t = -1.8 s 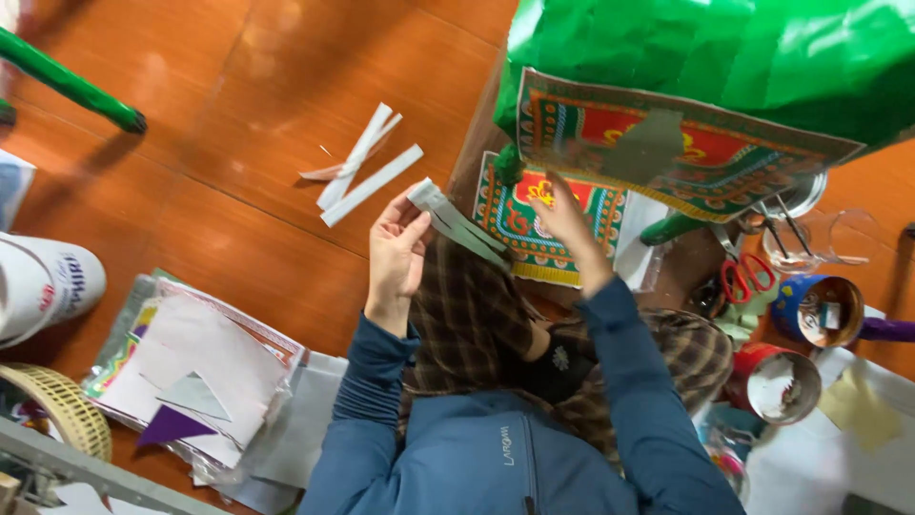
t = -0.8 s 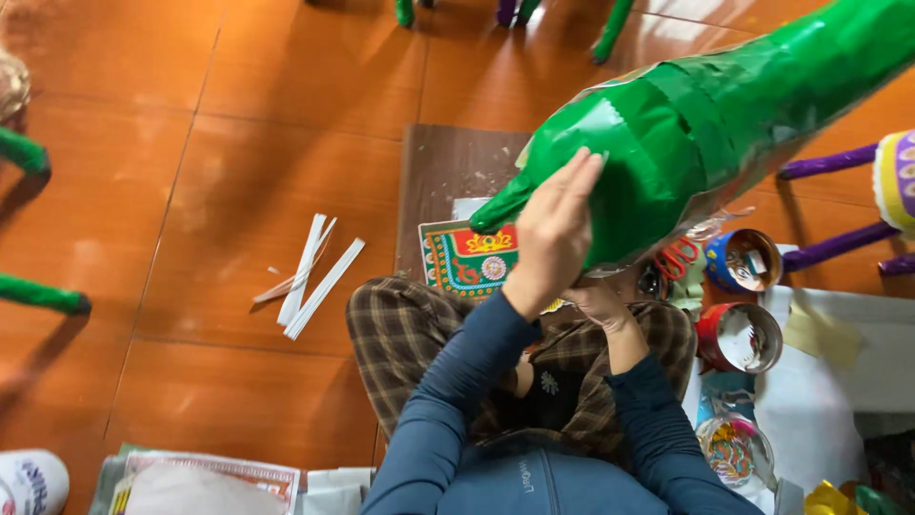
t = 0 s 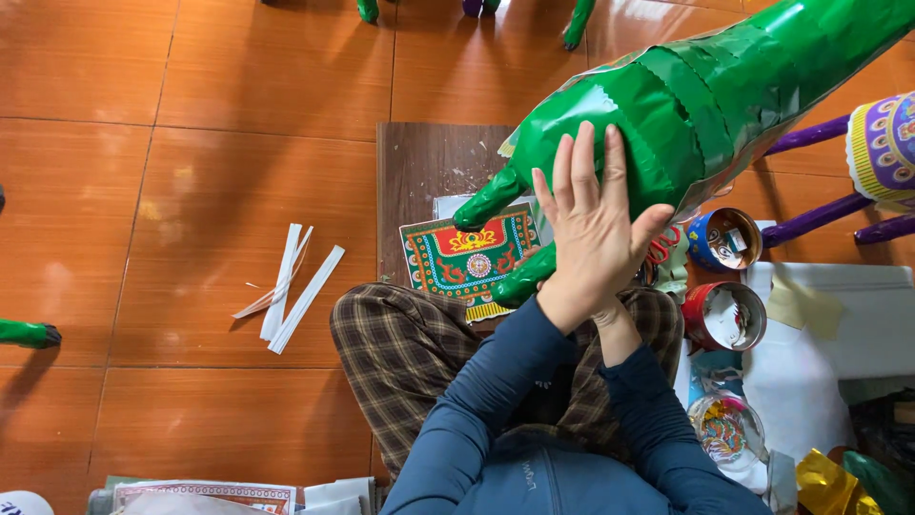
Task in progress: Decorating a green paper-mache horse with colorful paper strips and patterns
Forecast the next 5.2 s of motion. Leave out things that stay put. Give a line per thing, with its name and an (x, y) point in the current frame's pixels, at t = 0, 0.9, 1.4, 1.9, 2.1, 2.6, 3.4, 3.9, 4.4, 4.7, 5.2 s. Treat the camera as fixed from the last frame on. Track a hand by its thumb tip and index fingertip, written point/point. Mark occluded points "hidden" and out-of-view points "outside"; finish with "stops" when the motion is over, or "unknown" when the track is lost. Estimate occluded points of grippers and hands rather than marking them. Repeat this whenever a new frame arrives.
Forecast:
green paper-mache horse: (658, 129) (668, 147) (613, 156) (502, 146) (501, 133) (475, 115) (504, 110) stops
red patterned saddle paper with white back: hidden hidden hidden (729, 365) (729, 365) (729, 365) (729, 365) (729, 365) (726, 375) (774, 387) (791, 362)
left hand: (676, 212)/(613, 132) (625, 222)/(612, 158) (463, 286)/(454, 251) (426, 259)/(412, 251) (427, 261)/(413, 249) (417, 256)/(396, 235) (433, 277)/(423, 261) (424, 282)/(415, 266) (431, 278)/(421, 262) (433, 279)/(421, 263) (464, 283)/(458, 269)
right hand: (580, 312)/(572, 295) (532, 292)/(522, 276) (471, 281)/(470, 272) (566, 254)/(592, 213) (564, 244)/(581, 215) (569, 254)/(594, 222) (649, 382)/(670, 375) (647, 379)/(645, 375) (655, 395)/(653, 404) (709, 405)/(709, 413) (687, 364)/(688, 380)

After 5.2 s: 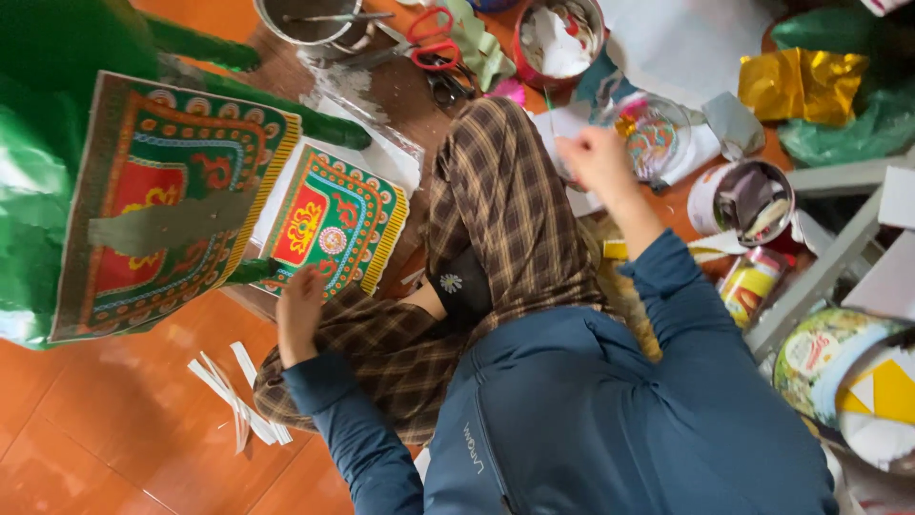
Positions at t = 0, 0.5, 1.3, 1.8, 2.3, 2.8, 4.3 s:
red patterned saddle paper with white back: (560, 146) (329, 256) (308, 247) (295, 251) (290, 266) (293, 262) (293, 249)
thin glue brush: (340, 22) (340, 22) (371, 103) (395, 191) (281, 261) (281, 259) (298, 260)
left hand: (327, 277)/(317, 265) (363, 270)/(357, 259) (344, 268)/(318, 257) (352, 251)/(332, 243) (354, 250)/(324, 252) (344, 247)/(353, 252) (338, 247)/(346, 254)
right hand: (553, 150)/(567, 161) (369, 241)/(363, 242) (381, 114)/(373, 96) (428, 168)/(417, 169) (366, 242)/(336, 236) (368, 246)/(340, 236) (374, 240)/(358, 241)

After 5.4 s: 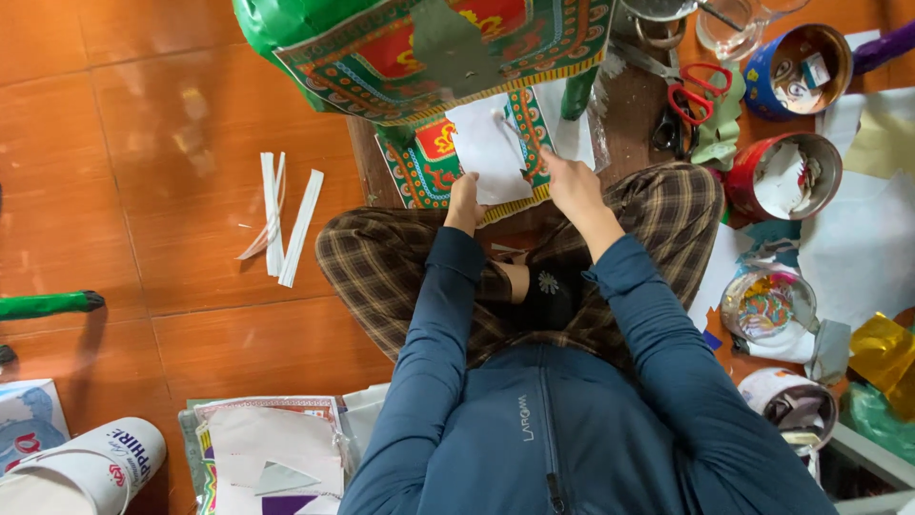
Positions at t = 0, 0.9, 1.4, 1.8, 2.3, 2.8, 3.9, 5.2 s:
red patterned saddle paper with white back: (489, 147) (487, 141) (491, 133) (489, 133) (494, 168) (488, 162) (521, 186) outside
thin glue brush: (519, 134) (489, 130) (517, 216) (614, 203) (645, 67) (616, 55) outside hidden
left hand: (474, 167)/(467, 175) (476, 163)/(467, 171) (472, 155)/(465, 163) (477, 146)/(468, 154) (491, 198)/(482, 187) (477, 187)/(477, 183) (482, 200)/(496, 202) outside
right hand: (552, 163)/(541, 149) (527, 168)/(512, 155) (558, 239)/(542, 227) (634, 210)/(624, 201) (639, 108)/(631, 89) (620, 116)/(629, 110) (550, 191)/(536, 179) outside

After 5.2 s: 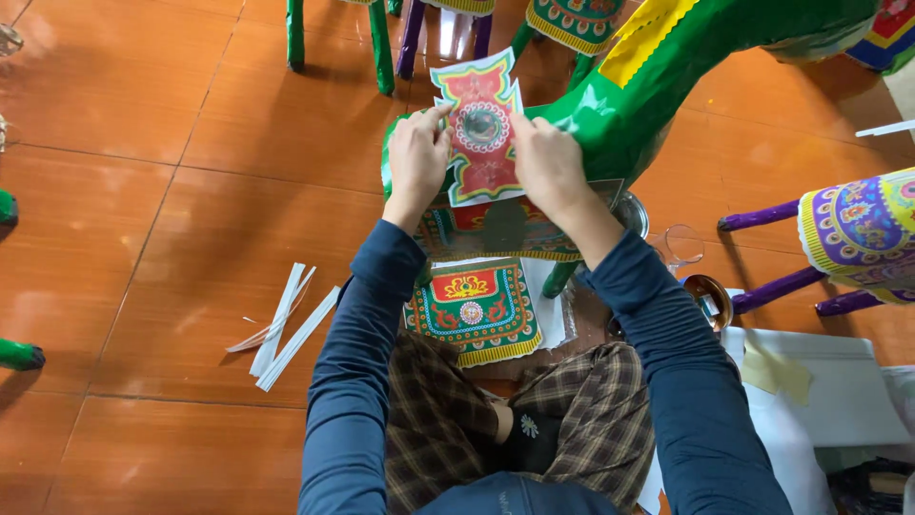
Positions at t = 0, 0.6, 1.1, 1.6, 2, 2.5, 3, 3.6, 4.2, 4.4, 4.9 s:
thin white paper tassel: (279, 320) (279, 320) (279, 320) (279, 320) (279, 320) (279, 320) (267, 345) (253, 372) (222, 382) (196, 346) (488, 291)
red patterned saddle paper with white back: (480, 129) (483, 131) (486, 133) (489, 149) (491, 145) (491, 146) (476, 168) stops
left hand: (451, 130)/(450, 110) (470, 133)/(463, 107) (494, 187)/(461, 118) (492, 194)/(461, 115) (494, 195)/(461, 118) (476, 207)/(454, 119) (406, 217)/(381, 132) (300, 329)/(297, 330) (192, 373)/(196, 383) (198, 339)/(183, 328) (491, 258)/(496, 246)
right hand: (514, 142)/(511, 118) (522, 149)/(514, 126) (492, 118)/(487, 111) (441, 93)/(445, 124) (468, 88)/(489, 101) (510, 192)/(520, 124) (558, 248)/(543, 207) (587, 365)/(594, 367) (575, 360)/(583, 362) (568, 363)/(576, 363) (561, 304)/(560, 300)

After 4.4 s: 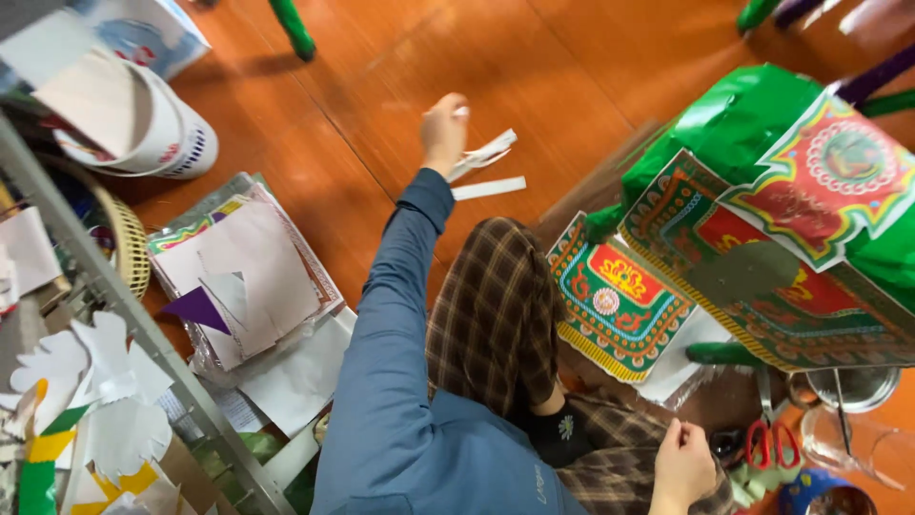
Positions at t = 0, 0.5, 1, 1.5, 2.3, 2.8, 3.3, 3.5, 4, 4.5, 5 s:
thin white paper tassel: (463, 117) (769, 297) outside outside outside outside stops
left hand: (465, 114)/(465, 98) (777, 271)/(799, 266) outside outside outside outside (605, 285)/(610, 282) (600, 295)/(602, 291) (606, 296)/(608, 292) (605, 301)/(609, 297) (599, 303)/(603, 296)
right hand: (677, 421)/(682, 429) (768, 377)/(775, 373) outside outside unknown

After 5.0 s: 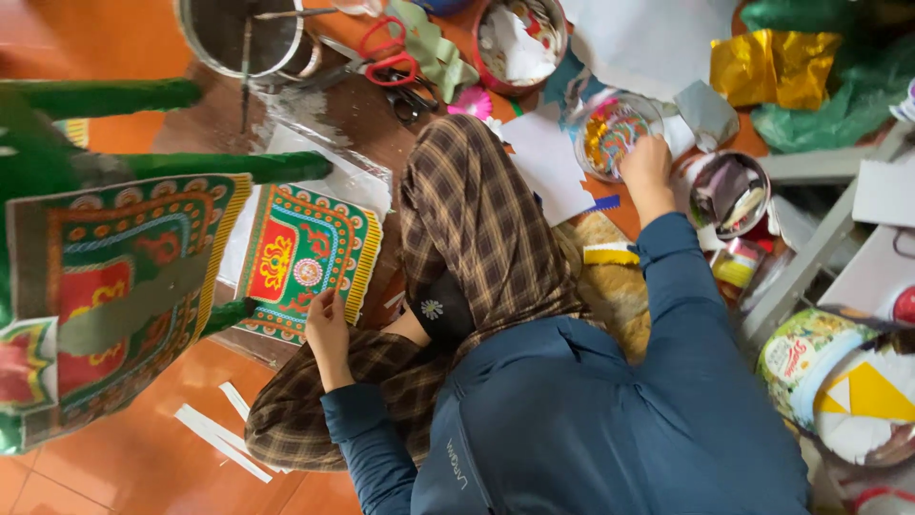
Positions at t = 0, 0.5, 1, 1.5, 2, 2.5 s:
thin glue brush: (246, 72) (246, 72) (246, 72) (246, 72) (295, 30) (266, 39)
small colorful paper cutout: (622, 143) (634, 138) (384, 260) (261, 36) (297, 81) (307, 68)
left hand: (340, 295)/(334, 289) (353, 297)/(347, 288) (396, 265)/(376, 241) (399, 265)/(371, 245) (413, 264)/(390, 249) (367, 217)/(356, 198)
right hand: (629, 155)/(636, 150) (644, 132)/(654, 130) (400, 258)/(387, 253) (278, 28)/(281, 29) (300, 73)/(306, 71) (306, 79)/(299, 75)

